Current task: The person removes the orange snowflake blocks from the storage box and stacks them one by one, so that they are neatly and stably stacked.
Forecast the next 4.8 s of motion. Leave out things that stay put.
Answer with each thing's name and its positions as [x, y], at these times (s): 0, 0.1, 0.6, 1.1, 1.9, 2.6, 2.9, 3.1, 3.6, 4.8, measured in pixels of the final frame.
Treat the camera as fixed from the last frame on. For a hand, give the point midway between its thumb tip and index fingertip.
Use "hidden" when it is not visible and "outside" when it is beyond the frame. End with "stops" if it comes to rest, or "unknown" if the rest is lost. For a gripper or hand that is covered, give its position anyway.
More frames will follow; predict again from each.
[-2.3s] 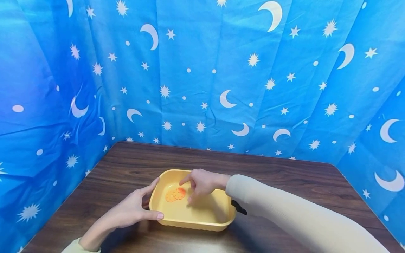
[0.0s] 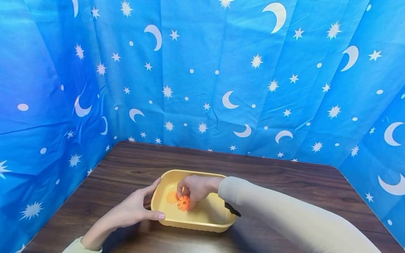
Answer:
orange snowflake block: [184, 203] [185, 203] [186, 203] [185, 201] [191, 200] [210, 200] [221, 198] [228, 196] [243, 193] [265, 195]
right hand: [189, 204] [189, 204] [190, 204] [190, 202] [196, 201] [213, 200] [223, 198] [230, 197] [246, 193] [268, 195]

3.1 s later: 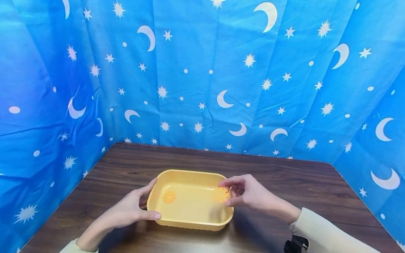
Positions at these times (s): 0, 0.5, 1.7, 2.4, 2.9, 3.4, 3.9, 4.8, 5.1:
orange snowflake block: [222, 195] [238, 191] [260, 192] [258, 194] [258, 194] [257, 196] [257, 196] [257, 196] hidden
right hand: [225, 195] [241, 191] [263, 193] [263, 194] [262, 195] [259, 191] [241, 182] [203, 178] [190, 184]

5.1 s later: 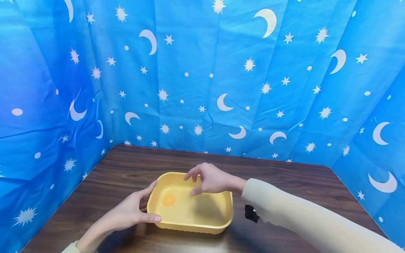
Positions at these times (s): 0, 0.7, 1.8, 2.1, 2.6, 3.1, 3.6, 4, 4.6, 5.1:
right hand: [191, 187] [180, 195] [175, 201] [175, 203] [175, 202] [175, 203] [177, 204] [177, 205] [177, 201] [181, 201]

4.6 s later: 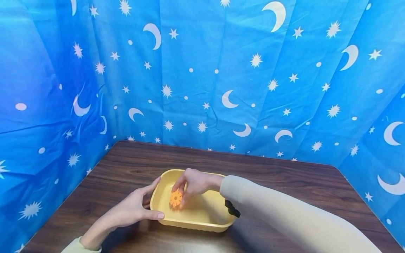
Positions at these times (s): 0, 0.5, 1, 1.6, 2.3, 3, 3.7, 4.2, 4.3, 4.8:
orange snowflake block: [176, 199] [180, 198] [189, 199] [198, 198] [213, 200] [233, 195] [260, 189] [265, 194] stops
right hand: [180, 198] [185, 199] [193, 198] [201, 199] [215, 201] [235, 196] [261, 190] [268, 194] stops

